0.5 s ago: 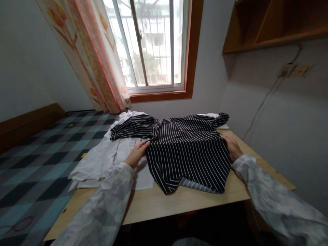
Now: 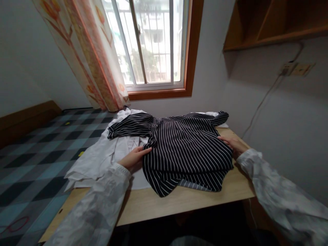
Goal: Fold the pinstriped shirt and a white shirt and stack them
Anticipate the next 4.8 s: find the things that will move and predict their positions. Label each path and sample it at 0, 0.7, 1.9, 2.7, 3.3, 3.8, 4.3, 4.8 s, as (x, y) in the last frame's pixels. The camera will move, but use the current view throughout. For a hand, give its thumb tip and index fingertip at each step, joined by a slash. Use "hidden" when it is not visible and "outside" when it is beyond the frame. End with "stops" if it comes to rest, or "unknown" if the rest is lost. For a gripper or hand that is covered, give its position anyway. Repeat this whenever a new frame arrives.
black pinstriped shirt: (186, 147) (185, 148) (188, 150) (188, 158) (185, 157) (184, 156) (182, 155) (181, 154)
left hand: (153, 149)/(151, 152) (149, 146)/(148, 149) (147, 145)/(146, 149) (150, 155)/(145, 155) (147, 146)/(141, 146) (135, 127)/(123, 127) (116, 124)/(107, 125) (126, 114)/(123, 117)

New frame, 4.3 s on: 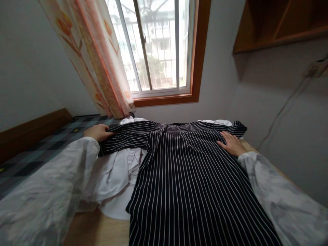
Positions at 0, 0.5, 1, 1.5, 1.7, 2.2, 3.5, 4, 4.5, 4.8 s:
left hand: (118, 133)/(109, 134) (129, 123)/(126, 127) (178, 135)/(178, 133) (158, 152)/(155, 149) (153, 145)/(152, 149) (149, 150)/(150, 151) unknown
right hand: (218, 141)/(220, 132) (218, 141)/(220, 132) (219, 141)/(221, 132) (190, 140)/(192, 134) (187, 140)/(188, 136) (188, 143)/(191, 140) (184, 152)/(184, 141) (186, 152)/(187, 139) (188, 150)/(189, 139) (192, 147)/(193, 138)

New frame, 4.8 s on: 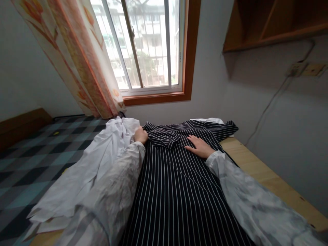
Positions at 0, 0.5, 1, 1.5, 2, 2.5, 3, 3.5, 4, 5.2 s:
black pinstriped shirt: (178, 171) (183, 169) (181, 165) (182, 161) (181, 163) (184, 170) (185, 169) (184, 167) (183, 147) (182, 148)
left hand: (145, 132)/(144, 130) (156, 132)/(151, 130) (150, 130)/(148, 130) (151, 125)/(146, 122) (165, 150)/(163, 140) (154, 159)/(151, 151) (142, 165)/(137, 168) (146, 171)/(144, 170) unknown
right hand: (185, 148)/(186, 138) (204, 127)/(208, 122) (201, 124)/(203, 123) (200, 117)/(202, 113) (193, 149)/(188, 137) (209, 149)/(208, 140) (220, 151)/(220, 153) (227, 153)/(221, 151) (231, 143)/(228, 131) (220, 141)/(219, 140)

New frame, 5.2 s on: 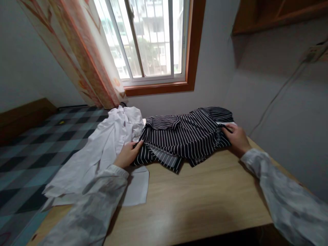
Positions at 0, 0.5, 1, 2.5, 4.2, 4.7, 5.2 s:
black pinstriped shirt: (183, 137) (184, 135) (184, 141) (185, 148) (181, 153) (182, 142) (182, 138)
left hand: (145, 142)/(143, 150) (146, 145)/(145, 145) (147, 161)/(146, 160) (163, 171)/(162, 160) unknown
right hand: (222, 130)/(221, 129) (218, 135)/(216, 128) (235, 145)/(225, 133) (216, 153)/(216, 150) (212, 115)/(213, 115) (214, 105)/(214, 106) (201, 123)/(201, 119)

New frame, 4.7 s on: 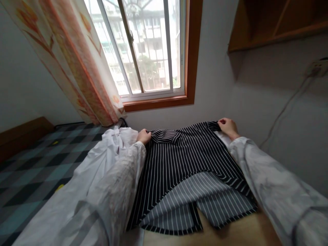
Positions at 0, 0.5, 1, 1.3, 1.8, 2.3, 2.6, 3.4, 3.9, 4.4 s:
black pinstriped shirt: (186, 164) (186, 163) (188, 168) (187, 175) (186, 173) (185, 169) (186, 166) (185, 167) (185, 170) (185, 174)
left hand: (150, 132)/(149, 133) (162, 152)/(163, 144) (168, 216)/(171, 183) (169, 232)/(177, 198) (185, 230)/(187, 205) (200, 242)/(195, 203) (193, 198)/(194, 195) (194, 195)/(193, 202) (203, 232)/(201, 229) (172, 221)/(171, 224)
right hand: (219, 122)/(218, 122) (207, 144)/(206, 138) (215, 195)/(213, 184) (229, 198)/(239, 217) (214, 219)/(207, 201) (204, 200)/(203, 197) (201, 187)/(199, 180) (205, 194)/(205, 194) outside/(215, 220) (221, 197)/(215, 177)

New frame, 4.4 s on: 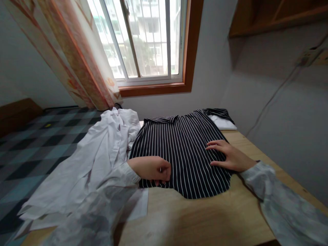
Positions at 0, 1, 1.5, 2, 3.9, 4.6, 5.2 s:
black pinstriped shirt: (181, 147) (182, 149) (182, 150) (184, 150) (188, 161) (188, 164) (187, 165)
left hand: (170, 180)/(168, 182) (157, 185)/(151, 181) (159, 197)/(159, 171) (147, 144)/(139, 143) (138, 194)/(136, 186) (140, 155)/(134, 161) (140, 170)/(127, 175)
right hand: (211, 164)/(207, 151) (217, 156)/(218, 139) (218, 161)/(218, 141) (218, 136)/(223, 136) (239, 164)/(237, 164) (223, 144)/(223, 145) (231, 156)/(230, 157)

